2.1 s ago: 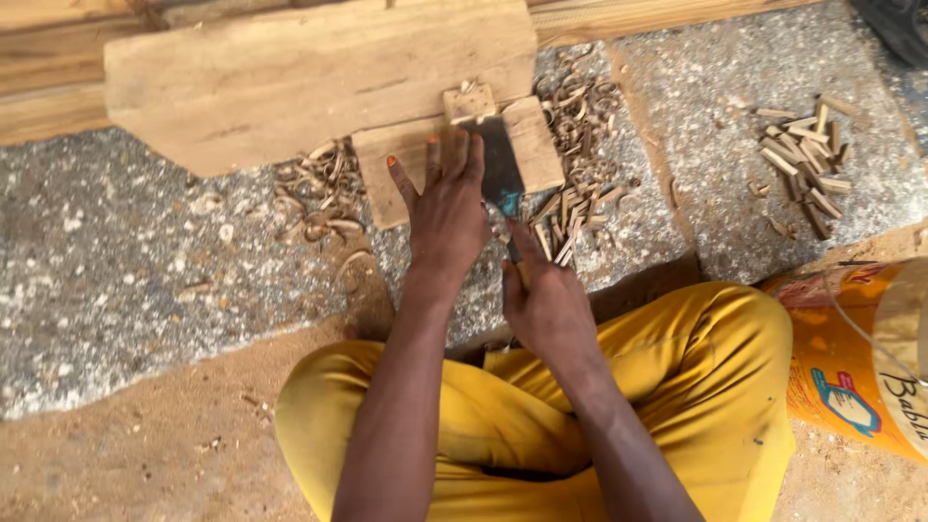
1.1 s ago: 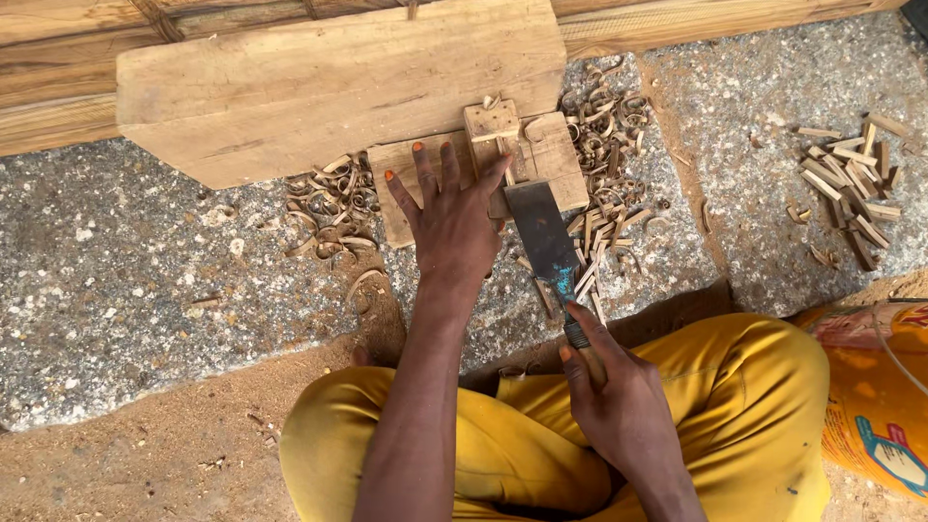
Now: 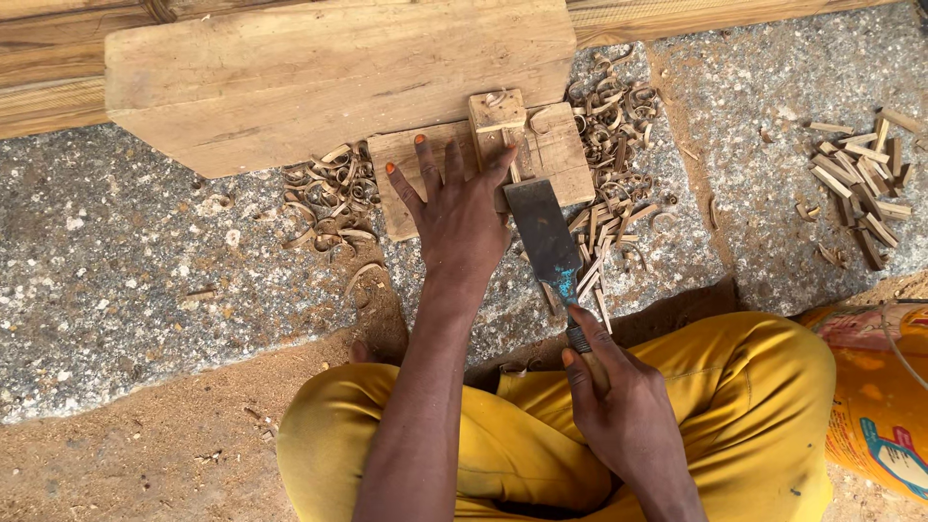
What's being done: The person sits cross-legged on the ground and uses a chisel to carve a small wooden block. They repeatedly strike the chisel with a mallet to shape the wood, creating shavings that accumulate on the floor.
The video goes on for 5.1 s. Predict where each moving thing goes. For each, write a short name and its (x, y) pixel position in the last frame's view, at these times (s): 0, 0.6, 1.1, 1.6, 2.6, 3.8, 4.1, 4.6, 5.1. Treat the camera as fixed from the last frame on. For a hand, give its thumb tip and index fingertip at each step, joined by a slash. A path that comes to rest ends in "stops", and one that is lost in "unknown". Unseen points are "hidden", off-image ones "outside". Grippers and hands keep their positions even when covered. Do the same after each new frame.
wide chisel with wooden handle: (563, 277) (560, 277) (553, 234) (540, 216) (570, 279) (533, 209) (579, 222) (556, 283) (549, 265)
left hand: (481, 212)/(512, 145) (514, 261)/(534, 203) (522, 225)/(532, 179) (490, 233)/(499, 150) (467, 214)/(504, 139) (478, 212)/(523, 146) (467, 226)/(490, 119) (471, 241)/(489, 166) (541, 283)/(544, 233)
right hand: (569, 358)/(577, 305) (563, 353)/(569, 299) (547, 315)/(555, 262) (536, 289)/(544, 234) (574, 359)/(584, 308) (536, 285)/(542, 236) (577, 306)/(587, 252) (561, 360)/(569, 301) (564, 356)/(574, 300)

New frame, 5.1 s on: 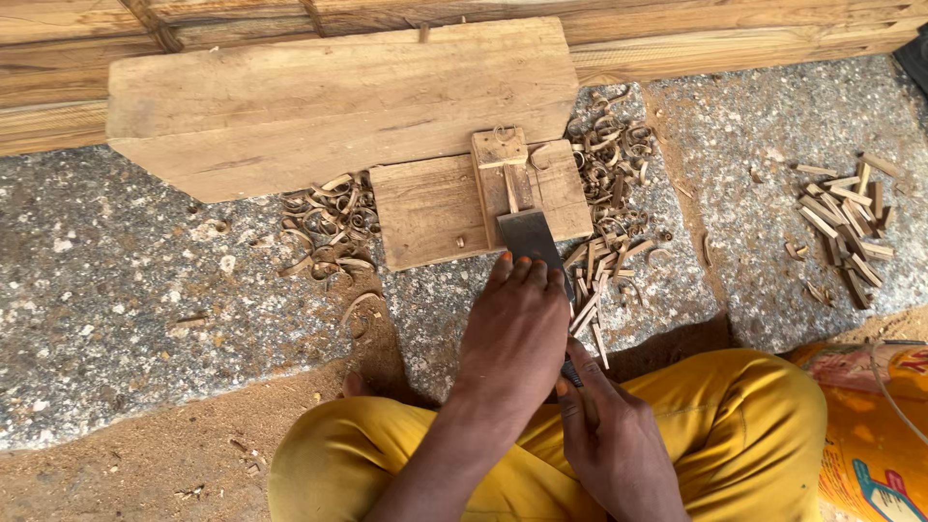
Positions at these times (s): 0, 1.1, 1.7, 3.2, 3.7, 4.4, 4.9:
wide chisel with wooden handle: (551, 302) (539, 260) (583, 309) (578, 316) (571, 314) (559, 324) (558, 321)
small thin wooden stick: (510, 190) hidden hidden (535, 194) (516, 185) stops
left hand: (544, 319)/(547, 270) (526, 258)/(531, 219) (485, 230)/(516, 201) (486, 241)/(520, 202) (504, 252)/(517, 200) (500, 244)/(519, 205) (497, 243)/(515, 208)
right hand: (565, 393)/(575, 337) (539, 337)/(539, 290) (583, 388)/(596, 344) (577, 388)/(586, 333) (580, 397)/(586, 348) (565, 403)/(570, 353) (565, 404)/(572, 348)

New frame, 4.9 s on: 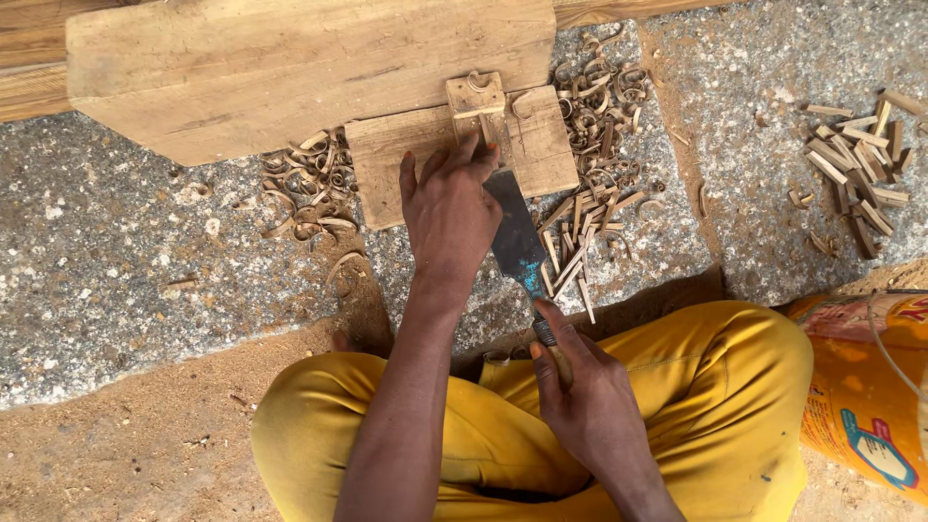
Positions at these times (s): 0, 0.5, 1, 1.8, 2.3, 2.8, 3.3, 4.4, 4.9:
wide chisel with wooden handle: (529, 271) (520, 268) (487, 198) (548, 217) (547, 278) (540, 269) (528, 248) (548, 280) (547, 268)
left hand: (474, 194)/(492, 156) (517, 258)/(525, 228) (488, 177)/(481, 147) (474, 206)/(447, 116) (458, 198)/(492, 145) (466, 212)/(487, 147) (515, 264)/(528, 215) (466, 204)/(496, 149) (471, 208)/(492, 147)
right hand: (534, 353)/(543, 298) (525, 349)/(539, 301) (490, 268)/(495, 264) (536, 308)/(555, 240) (543, 354)/(560, 299) (544, 342)/(552, 291) (535, 331)/(543, 275) (556, 357)/(564, 309) (552, 346)/(561, 297)

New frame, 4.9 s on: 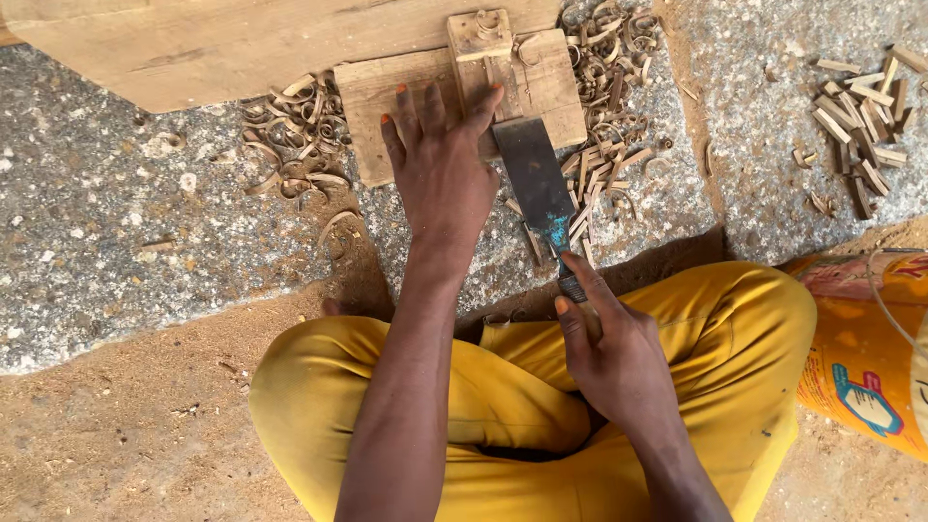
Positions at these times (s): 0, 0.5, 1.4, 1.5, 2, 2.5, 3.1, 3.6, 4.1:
wide chisel with wooden handle: (557, 226) (554, 224) (527, 172) (514, 166) (524, 183) (555, 231) (551, 219) (529, 195) (522, 169)
left hand: (469, 162)/(495, 93) (475, 164)/(494, 91) (518, 141)/(527, 104) (509, 135)/(517, 112) (472, 160)/(454, 75) (457, 155)/(500, 87) (475, 156)/(497, 84) (515, 187)/(521, 148) (510, 159)/(516, 109)
right hand: (562, 308)/(570, 257) (559, 304)/(565, 248) (526, 237)/(533, 182) (521, 234)/(525, 178) (522, 258)/(534, 201) (557, 308)/(569, 257) (550, 297)/(560, 242) (532, 273)/(542, 220) (517, 241)/(529, 185)

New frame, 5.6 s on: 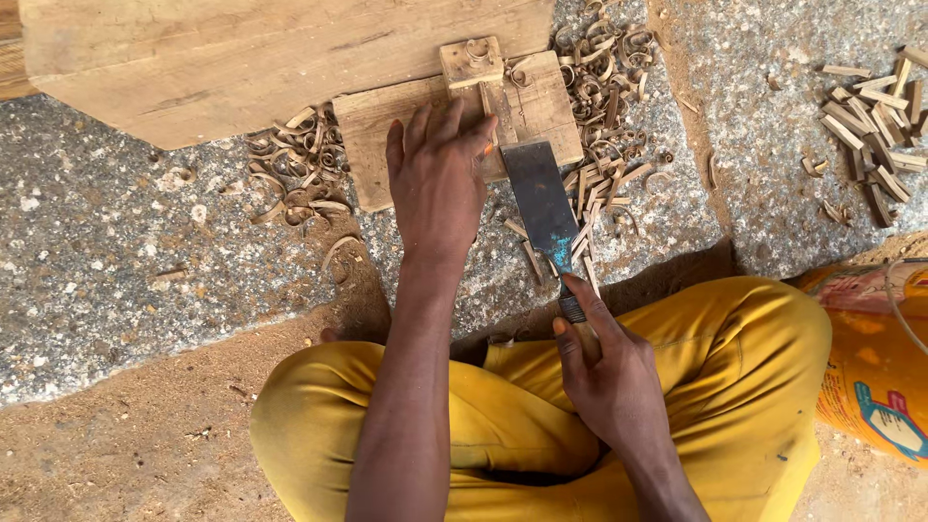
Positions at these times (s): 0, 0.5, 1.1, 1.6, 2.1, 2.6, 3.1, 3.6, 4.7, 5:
wide chisel with wooden handle: (558, 248) (542, 246) (522, 229) (523, 198) (558, 254) (541, 254) (539, 241) (515, 199) (571, 252) (568, 251)
small thin wooden stick: (487, 110) (487, 109) (480, 114) (484, 115) (488, 116) (484, 117) (474, 97) (474, 97) (470, 116) (482, 122)
left hand: (469, 161)/(493, 124) (468, 166)/(492, 123) (485, 195)/(510, 172) (457, 195)/(486, 117) (448, 181)/(492, 127) (449, 170)/(491, 126) (458, 176)/(504, 136) (477, 173)/(496, 166) (467, 122)/(458, 87) (479, 131)/(453, 89)
right hand: (557, 327)/(569, 278) (546, 328)/(557, 275) (521, 310)/(531, 255) (522, 283)/(531, 228) (559, 340)/(570, 287) (546, 338)/(553, 287) (539, 324)/(548, 264) (515, 280)/(522, 221) (565, 323)/(575, 279) (563, 319)/(576, 277)

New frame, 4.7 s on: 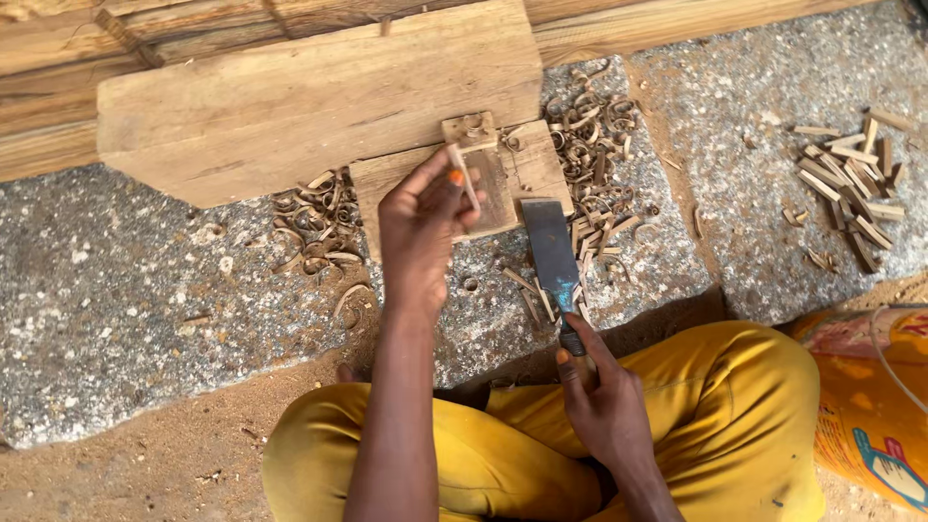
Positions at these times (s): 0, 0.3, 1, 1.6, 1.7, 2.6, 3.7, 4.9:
wide chisel with wooden handle: (564, 293) (561, 292) (558, 290) (762, 254) (746, 262) (692, 251) (681, 268) (533, 291)
small thin wooden stick: (464, 177) (475, 181) (484, 204) (532, 232) (539, 236) (525, 244) (489, 177) (480, 170)
left hand: (465, 180)/(457, 150) (474, 187)/(453, 152) (486, 206)/(467, 168) (536, 231)/(521, 202) (536, 228)/(520, 204) (517, 218)/(514, 203) (486, 208)/(486, 189) (473, 217)/(484, 184)
right hand: (560, 359)/(570, 317) (558, 356)/(570, 316) (557, 363)/(568, 312) (744, 328)/(770, 279) (723, 328)/(752, 282) (692, 319)/(722, 277) (663, 345)/(700, 297) (540, 366)/(544, 311)

